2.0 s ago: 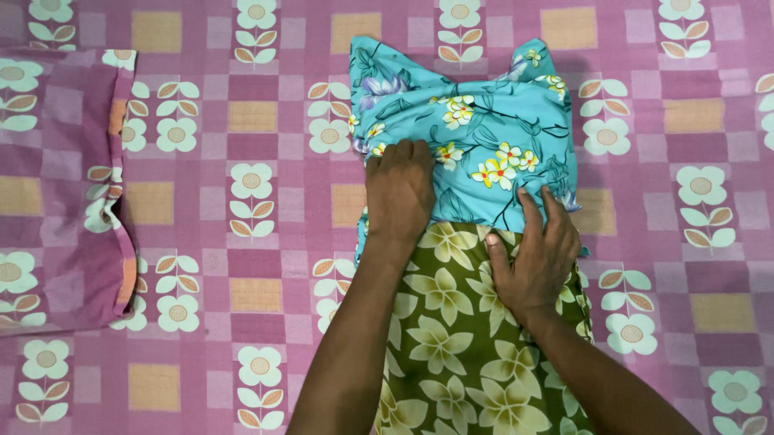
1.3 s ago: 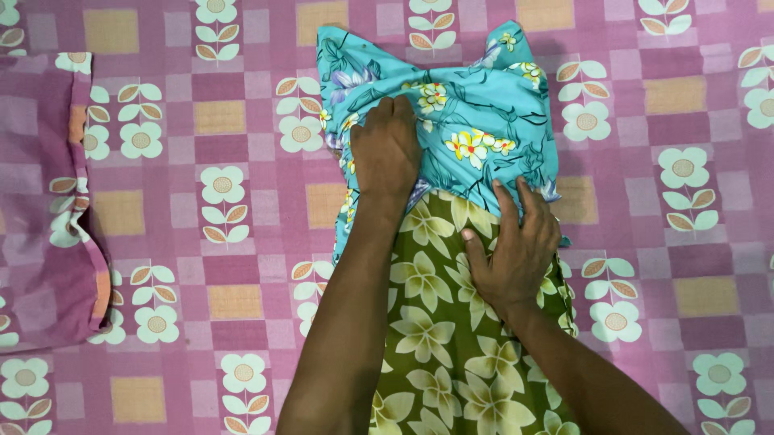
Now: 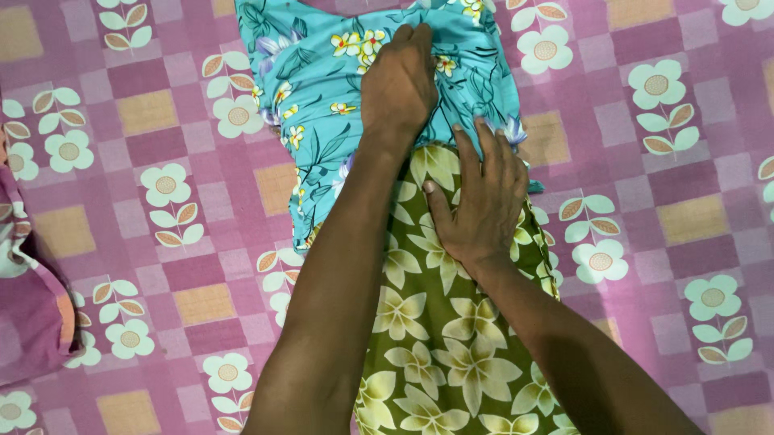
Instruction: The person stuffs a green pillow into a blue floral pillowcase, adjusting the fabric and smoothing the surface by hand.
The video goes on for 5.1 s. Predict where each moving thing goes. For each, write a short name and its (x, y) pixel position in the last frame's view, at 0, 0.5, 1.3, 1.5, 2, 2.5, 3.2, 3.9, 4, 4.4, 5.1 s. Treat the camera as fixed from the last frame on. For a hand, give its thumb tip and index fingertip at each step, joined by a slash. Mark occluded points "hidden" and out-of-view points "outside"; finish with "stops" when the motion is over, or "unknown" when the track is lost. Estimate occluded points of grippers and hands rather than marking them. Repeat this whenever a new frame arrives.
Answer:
left hand: (427, 57)/(427, 48) (493, 82)/(486, 43) (485, 34)/(490, 20) (481, 32)/(484, 19) (513, 84)/(501, 61) (500, 77)/(509, 64) (507, 63)/(501, 50) (447, 74)/(444, 61) (447, 65)/(445, 55) (441, 56)/(435, 48) (361, 135)/(354, 103)
right hand: (428, 185)/(460, 130) (429, 183)/(463, 130) (430, 183)/(469, 132) (426, 181)/(470, 132) (435, 191)/(465, 131) (435, 178)/(479, 134) (437, 188)/(472, 131) (432, 173)/(470, 124) (432, 175)/(470, 125) (429, 172)/(465, 124) (426, 172)/(459, 125)

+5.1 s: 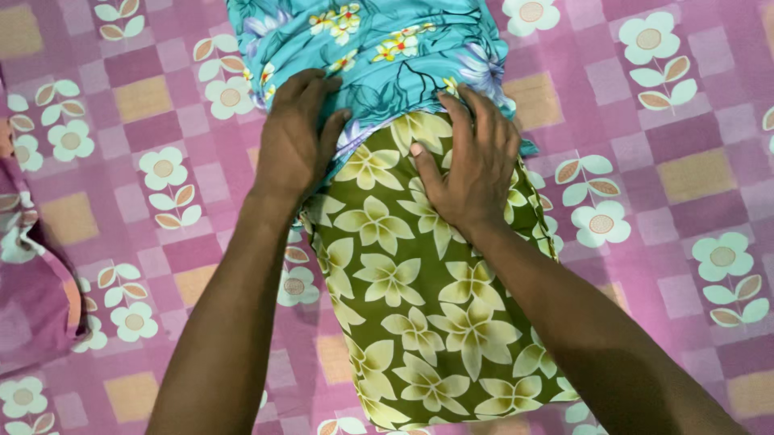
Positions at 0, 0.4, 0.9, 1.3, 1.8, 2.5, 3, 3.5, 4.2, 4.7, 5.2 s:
blue floral pillowcase: (375, 54) (368, 58) (366, 49) (358, 66) (356, 72) (352, 72) (353, 65) (338, 100) (359, 114) (424, 115) (395, 138)
green floral pillow: (433, 266) (436, 261) (430, 257) (428, 266) (425, 271) (421, 265) (433, 273) (430, 294) (485, 342) (515, 316) (496, 338)
left hand: (348, 112)/(338, 80) (337, 85)/(329, 79) (333, 56)/(321, 49) (302, 97)/(261, 95) (285, 151)/(272, 131) (284, 123)/(282, 121) (302, 174)/(299, 181) (343, 232)/(308, 200) (571, 277)/(485, 180) (461, 275)/(418, 238) (412, 289)/(406, 270)
right hand: (415, 146)/(447, 96) (414, 149)/(445, 96) (410, 151)/(440, 97) (409, 151)/(439, 98) (408, 154)/(438, 101) (408, 159)/(439, 105) (414, 159)/(445, 104) (438, 172)/(469, 126) (510, 259)/(455, 260) (534, 374)/(506, 370) (597, 237)/(615, 213)

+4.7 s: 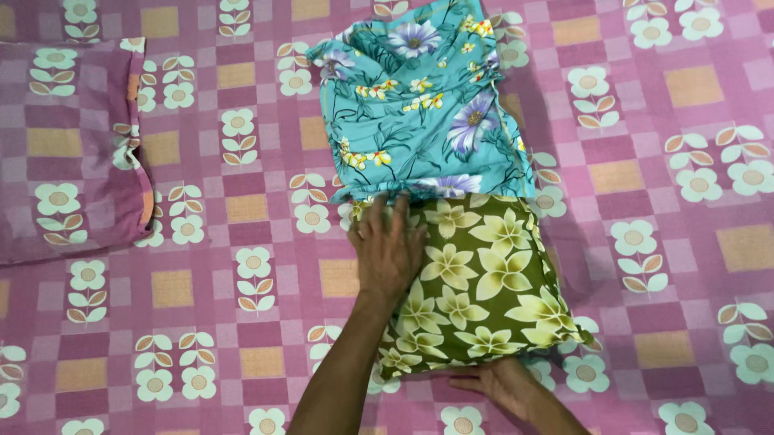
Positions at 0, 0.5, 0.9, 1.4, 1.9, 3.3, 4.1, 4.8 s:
blue floral pillowcase: (423, 109) (398, 114) (392, 114) (385, 101) (396, 114) (399, 86) (407, 93) (413, 72)
green floral pillow: (466, 280) (444, 282) (431, 281) (418, 262) (413, 224) (436, 222) (438, 196) (440, 191)
left hand: (427, 230)/(400, 194) (388, 234)/(386, 219) (376, 216)/(372, 228) (312, 98)/(308, 96) (338, 70)/(338, 69) (404, 118)/(370, 97) (406, 118)/(374, 98) (409, 114)/(378, 95)
right hand: (474, 341)/(454, 341) (533, 218)/(550, 205) (429, 163)/(463, 136) (429, 159)/(454, 130) (426, 153)/(455, 127) (434, 155)/(463, 127) (453, 11)/(463, 36) (432, 61)/(456, 21)

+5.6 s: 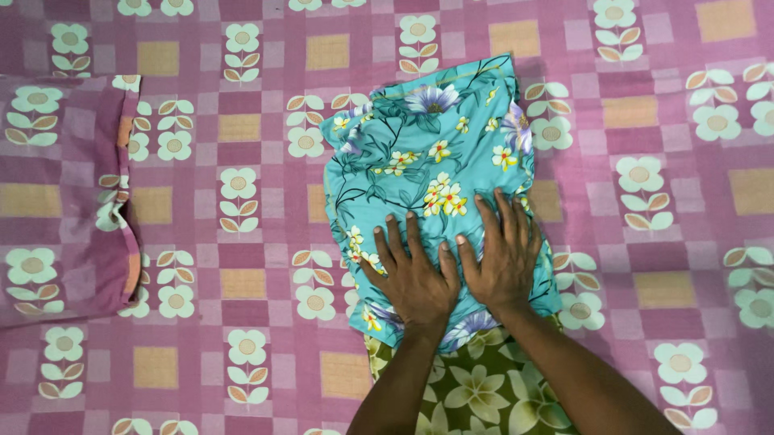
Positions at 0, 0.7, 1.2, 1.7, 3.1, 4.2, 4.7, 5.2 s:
green floral pillow: (472, 381) (463, 380) (460, 377) (452, 389) (452, 390) (445, 382) (464, 386) (484, 373)
left hand: (443, 246)/(408, 219) (452, 173)/(440, 161) (437, 143)/(426, 143) (379, 156)/(370, 153) (315, 173)/(317, 182) (379, 197)/(330, 175) (421, 246)/(377, 219) (428, 243)/(386, 218)

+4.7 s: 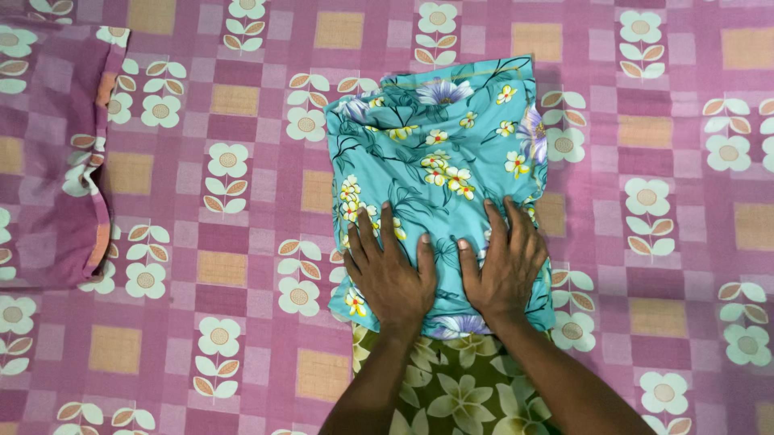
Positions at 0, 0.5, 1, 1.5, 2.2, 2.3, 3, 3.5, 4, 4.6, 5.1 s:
blue floral pillowcase: (441, 199) (451, 198) (458, 204) (462, 199) (464, 200) (464, 199) (459, 191) (454, 185) (460, 192) (441, 205) (438, 199)
green floral pillow: (453, 381) (475, 369) (478, 352) (491, 356) (485, 361) (482, 359) (482, 363) (482, 370) (468, 400) (457, 420) (453, 419)
left hand: (425, 236)/(383, 205) (432, 234)/(392, 204) (435, 232)/(397, 203) (436, 232)/(398, 202) (432, 234)/(396, 203) (433, 234)/(395, 202) (430, 233)/(393, 201) (429, 234)/(391, 203) (430, 238)/(392, 206) (360, 232)/(326, 222) (342, 221)/(354, 224)
right hand: (461, 240)/(492, 203) (473, 231)/(499, 200) (440, 137)/(443, 124) (458, 98)/(474, 93) (548, 87)/(545, 88) (557, 78)/(551, 80) (543, 153)/(538, 156) (532, 136)/(530, 139) (515, 272)/(545, 248) (521, 262)/(540, 241) (518, 259)/(538, 239)

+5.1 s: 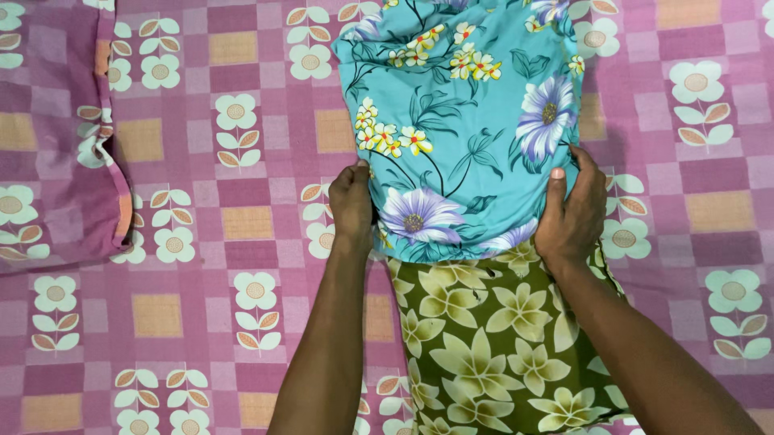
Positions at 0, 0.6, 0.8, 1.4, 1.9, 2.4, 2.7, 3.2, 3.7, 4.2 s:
blue floral pillowcase: (462, 123) (470, 94) (464, 92) (464, 101) (473, 97) (468, 97) (476, 128) (491, 156) (502, 107) (480, 96)
green floral pillow: (502, 338) (493, 302) (487, 304) (493, 319) (492, 317) (494, 313) (504, 335) (524, 328) (556, 336) (530, 323)
left hand: (362, 163)/(374, 166) (356, 104)/(363, 117) (358, 97)/(363, 105) (462, 133)/(455, 121) (461, 89)/(452, 88) (453, 85)/(444, 84) (458, 149)/(441, 113) (471, 258)/(410, 234) (464, 259)/(417, 228) (455, 218)/(407, 212)
right hand: (557, 172)/(574, 150) (561, 165)/(580, 143) (558, 166)/(576, 145) (559, 164)/(580, 143) (557, 161)/(595, 137) (554, 163)/(592, 139) (554, 164)/(598, 142) (543, 182)/(590, 158) (589, 192)/(598, 167) (583, 130)/(568, 137)

